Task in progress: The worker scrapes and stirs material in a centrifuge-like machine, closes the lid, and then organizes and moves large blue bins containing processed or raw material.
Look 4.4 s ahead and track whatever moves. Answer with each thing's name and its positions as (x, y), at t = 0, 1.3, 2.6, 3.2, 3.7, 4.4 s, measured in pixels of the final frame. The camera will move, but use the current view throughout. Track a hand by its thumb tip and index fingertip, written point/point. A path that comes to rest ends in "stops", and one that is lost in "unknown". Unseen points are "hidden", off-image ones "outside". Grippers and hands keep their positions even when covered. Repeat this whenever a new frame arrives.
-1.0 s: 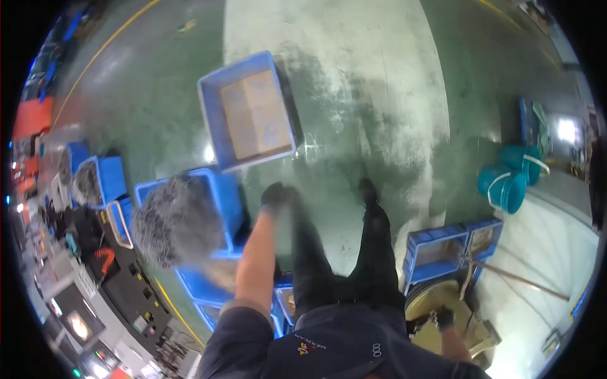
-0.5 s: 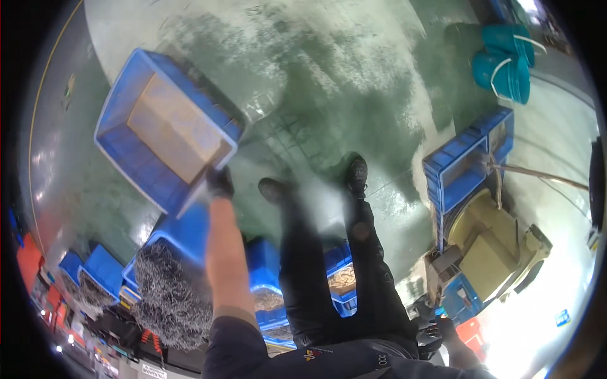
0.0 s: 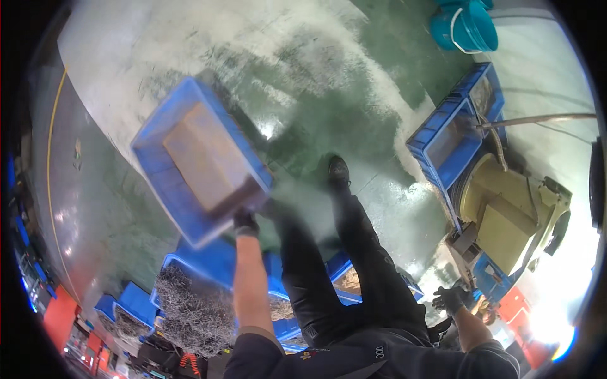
empty blue plastic bin with brownish bottom: (202, 161) (294, 112) (278, 88) stops
left hand: (233, 204)/(235, 200) (268, 191)/(270, 198) (405, 197)/(400, 196) (411, 162)/(408, 164) (402, 163)/(398, 164) (412, 180)/(405, 179)
right hand: (441, 287)/(435, 295) (378, 309)/(369, 310) (417, 294)/(409, 290) (400, 310)/(391, 304) (400, 300)/(391, 294) (400, 304)/(393, 299)

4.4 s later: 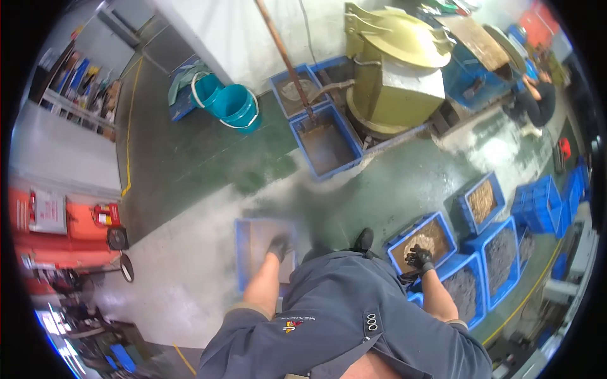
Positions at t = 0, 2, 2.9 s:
left hand: (286, 234)/(291, 234) (362, 304)/(360, 304) (372, 375)/(374, 373)
right hand: (417, 244)/(409, 249) (230, 311)/(232, 306) (212, 364)/(215, 361)

